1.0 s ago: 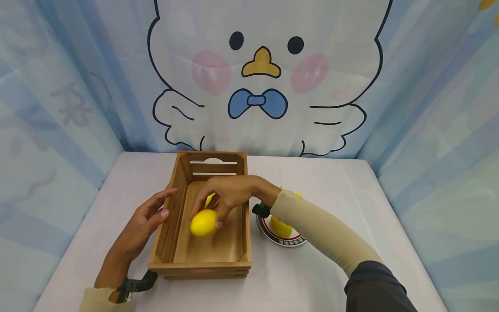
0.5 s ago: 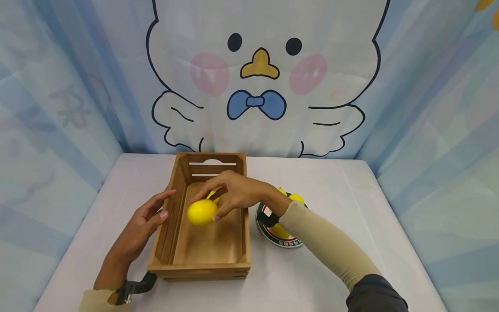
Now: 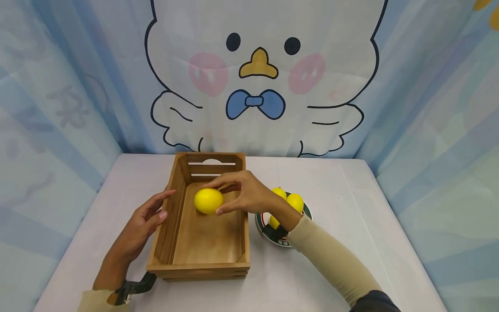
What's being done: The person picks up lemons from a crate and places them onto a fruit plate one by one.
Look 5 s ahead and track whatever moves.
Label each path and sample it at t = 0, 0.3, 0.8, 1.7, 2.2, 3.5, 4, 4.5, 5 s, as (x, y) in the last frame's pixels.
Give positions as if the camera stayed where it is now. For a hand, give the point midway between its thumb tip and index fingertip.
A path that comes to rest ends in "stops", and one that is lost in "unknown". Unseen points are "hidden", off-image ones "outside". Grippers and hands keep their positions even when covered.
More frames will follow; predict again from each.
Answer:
yellow lemon: (209, 201) (218, 192) (244, 183) (280, 184) (293, 198) (300, 226) (295, 224) stops
right hand: (212, 200) (222, 191) (247, 182) (283, 184) (296, 198) (299, 222) (296, 221) (295, 221) (301, 216)

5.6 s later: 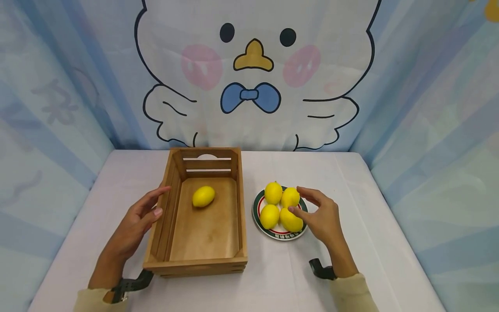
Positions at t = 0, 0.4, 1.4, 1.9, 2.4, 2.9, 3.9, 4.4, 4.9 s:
right hand: (295, 197) (290, 192) (260, 177) (245, 175) (233, 175) (226, 170) (209, 180) (208, 187) (203, 191)

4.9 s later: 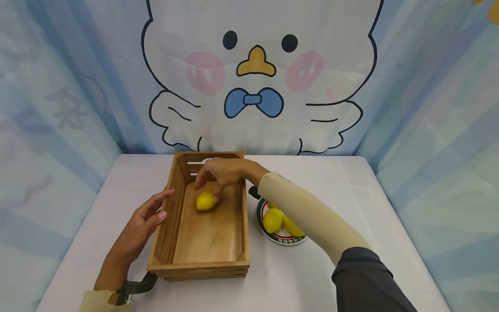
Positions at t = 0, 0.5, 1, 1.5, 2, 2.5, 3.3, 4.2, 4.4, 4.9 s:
yellow lemon: (207, 200) (206, 201) (206, 200) (212, 204) (215, 206) (214, 210) (207, 220) (200, 217) (197, 212) (196, 195)
right hand: (206, 195) (204, 197) (204, 199) (212, 204) (215, 206) (214, 211) (209, 221) (201, 216) (199, 210) (201, 192)

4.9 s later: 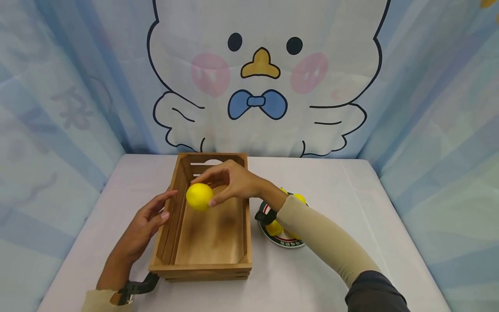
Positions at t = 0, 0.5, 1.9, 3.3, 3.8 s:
yellow lemon: (200, 197) (214, 182) (263, 179) (288, 200) (286, 205)
right hand: (204, 193) (217, 180) (267, 178) (290, 197) (286, 202)

